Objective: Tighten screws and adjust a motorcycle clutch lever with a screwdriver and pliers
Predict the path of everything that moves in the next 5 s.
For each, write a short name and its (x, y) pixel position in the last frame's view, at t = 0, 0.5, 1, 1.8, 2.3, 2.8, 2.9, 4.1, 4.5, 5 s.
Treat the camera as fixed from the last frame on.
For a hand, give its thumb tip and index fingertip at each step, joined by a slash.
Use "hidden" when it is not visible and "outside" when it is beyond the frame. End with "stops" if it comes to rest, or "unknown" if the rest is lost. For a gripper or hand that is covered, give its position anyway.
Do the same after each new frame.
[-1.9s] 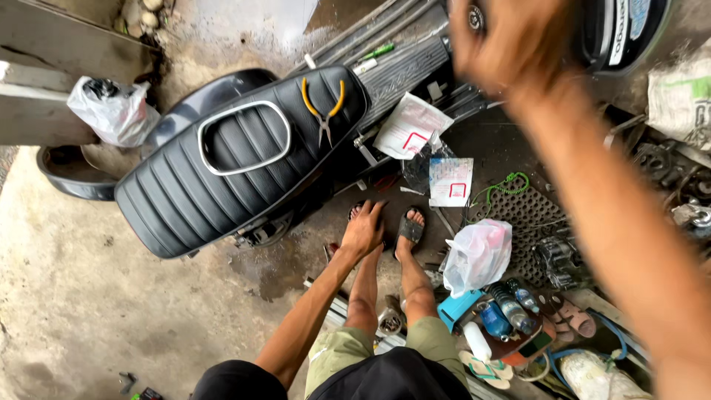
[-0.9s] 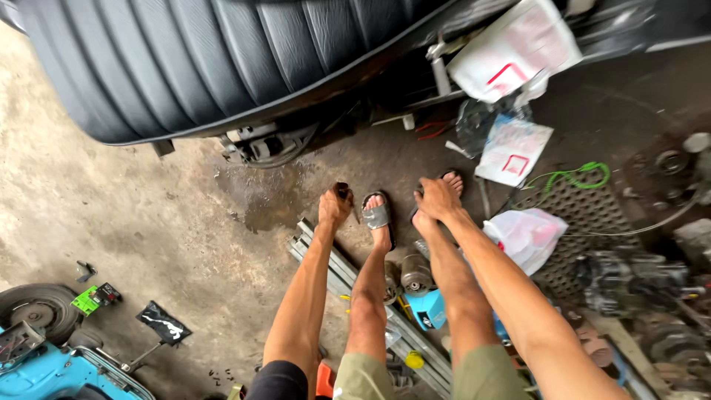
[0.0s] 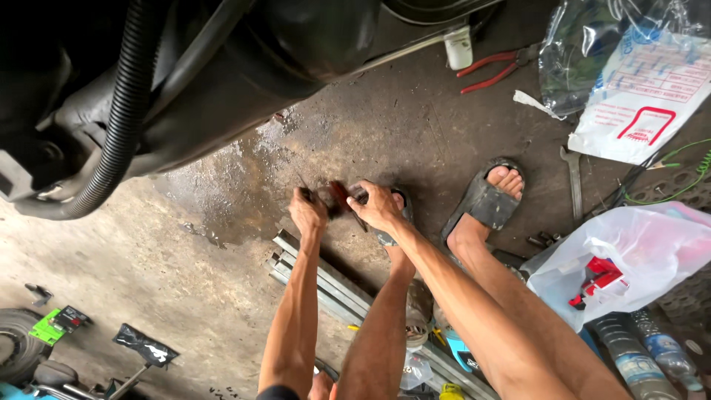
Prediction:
red-handled screwdriver: (358, 197) (479, 99) (551, 170) hidden hidden hidden hidden hidden hidden hidden
black pliers and small tools bunch: (308, 197) (464, 49) (489, 83) hidden hidden hidden hidden hidden hidden hidden
left hand: (317, 198)/(313, 198) (453, 85)/(451, 85) (489, 112)/(480, 107) unknown
right hand: (351, 202)/(352, 193) (467, 127)/(476, 113) (534, 191)/(542, 174) unknown

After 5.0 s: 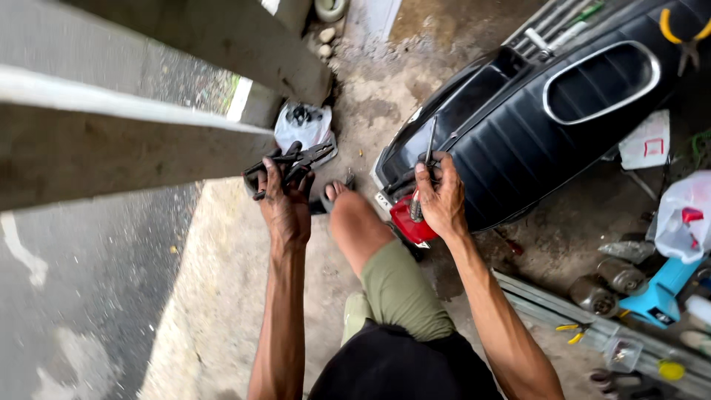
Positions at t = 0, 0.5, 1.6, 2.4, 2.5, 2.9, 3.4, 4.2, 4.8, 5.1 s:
red-handled screwdriver: (424, 172) outside outside outside outside outside outside hidden hidden hidden
black pliers and small tools bunch: (292, 164) outside outside outside outside outside outside outside outside outside
left hand: (270, 165)/(276, 168) outside outside outside outside outside outside outside outside outside
right hand: (423, 167)/(425, 161) outside outside outside outside outside outside outside outside outside

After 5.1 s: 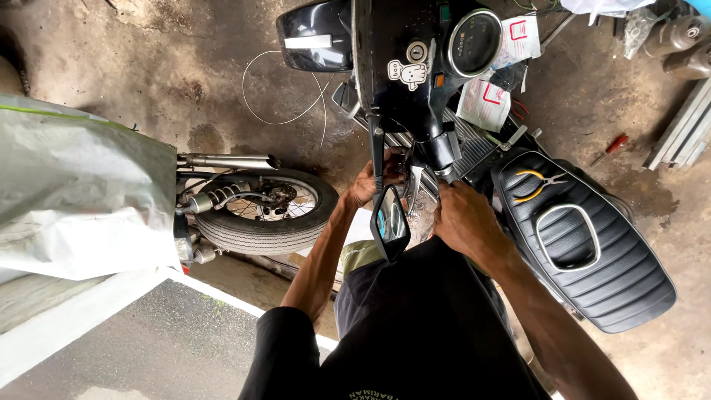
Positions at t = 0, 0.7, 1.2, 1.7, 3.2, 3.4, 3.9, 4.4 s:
red-handled screwdriver: hidden (442, 203) (451, 194) (452, 193) (448, 186) (449, 187) (451, 202) (446, 230)
black pliers and small tools bunch: (396, 167) (402, 163) (413, 155) (415, 157) (415, 158) (414, 161) (412, 157) (410, 163)
left hand: (402, 178)/(401, 150) (404, 176)/(415, 147) (419, 165)/(422, 147) (420, 159)/(432, 154) (421, 168)/(426, 153) (422, 162)/(428, 157) (419, 161)/(423, 154) (405, 176)/(415, 149)
right hand: (439, 215)/(441, 191) (442, 210)/(444, 187) (451, 208)/(456, 200) (454, 206)/(455, 195) (448, 188)/(454, 185) (449, 189)/(456, 187) (450, 210)/(458, 198) (438, 235)/(449, 242)

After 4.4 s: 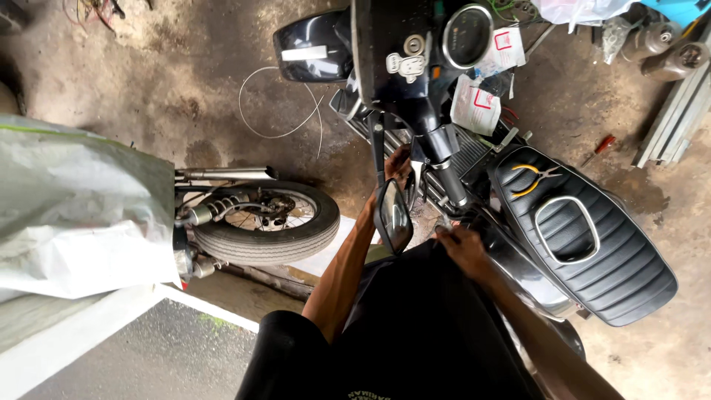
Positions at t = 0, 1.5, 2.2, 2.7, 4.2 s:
red-handled screwdriver: (443, 227) (422, 221) (423, 225) (426, 227) (428, 242)
black pliers and small tools bunch: (404, 161) (396, 180) (407, 188) (406, 189) (411, 195)
left hand: (401, 173)/(409, 148) (402, 170)/(404, 158) (404, 175)/(405, 160) (403, 176)/(404, 165) (407, 177)/(405, 177)
right hand: (436, 231)/(447, 238) (433, 190)/(423, 196) (432, 194)/(424, 200) (431, 193)/(422, 202) (425, 212)/(426, 216)

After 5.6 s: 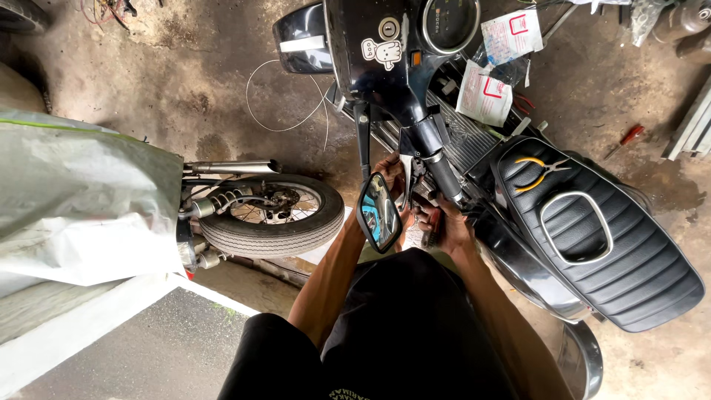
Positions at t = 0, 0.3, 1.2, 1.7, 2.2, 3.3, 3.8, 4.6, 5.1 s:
red-handled screwdriver: (431, 224) (427, 226) (425, 221) (408, 200) hidden hidden hidden hidden hidden
black pliers and small tools bunch: (416, 178) (414, 178) (411, 173) (396, 171) (389, 167) (390, 168) (388, 164) hidden hidden
left hand: (402, 170)/(408, 156) (401, 169)/(408, 158) (384, 173)/(401, 156) (367, 183)/(371, 182) (395, 165)/(397, 155) (394, 159)/(400, 149) (391, 157)/(397, 144) (396, 161)/(398, 159) (399, 158)/(405, 149)
right hand: (437, 197)/(432, 198) (439, 196)/(433, 201) (433, 188)/(429, 202) (417, 171)/(412, 183) (408, 161)/(401, 173) (403, 179)/(398, 173) (396, 173)/(399, 167) (393, 168)/(399, 172) (412, 177)/(412, 176)

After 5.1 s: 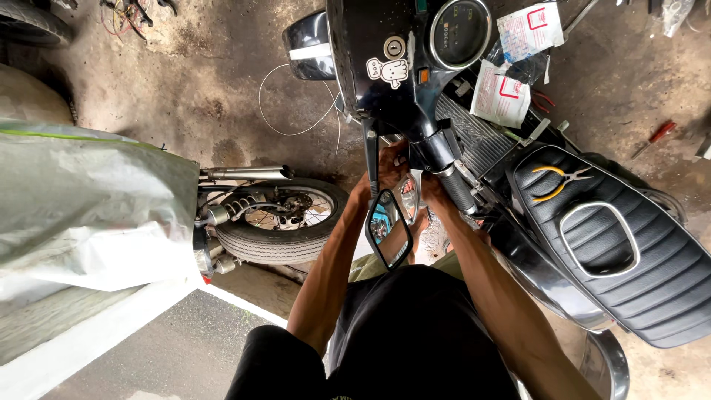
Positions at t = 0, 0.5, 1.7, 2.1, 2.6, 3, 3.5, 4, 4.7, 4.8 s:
red-handled screwdriver: hidden hidden hidden (475, 265) (439, 210) (444, 203) (440, 195) (423, 194) hidden hidden
left hand: (407, 160)/(414, 152) (410, 159)/(411, 160) (420, 167)/(416, 133) (405, 133)/(401, 134) (415, 154)/(406, 128) (423, 164)/(412, 130) (423, 160)/(411, 130) (422, 161)/(409, 133) (420, 168)/(407, 134) (424, 168)/(407, 131)
right hand: (422, 178)/(423, 177) (433, 169)/(429, 174) (427, 184)/(437, 183) (470, 238)/(465, 240) (433, 219)/(433, 208) (439, 215)/(441, 201) (432, 210)/(442, 188) (424, 214)/(428, 192) (413, 212)/(414, 193) (415, 216)/(414, 192)

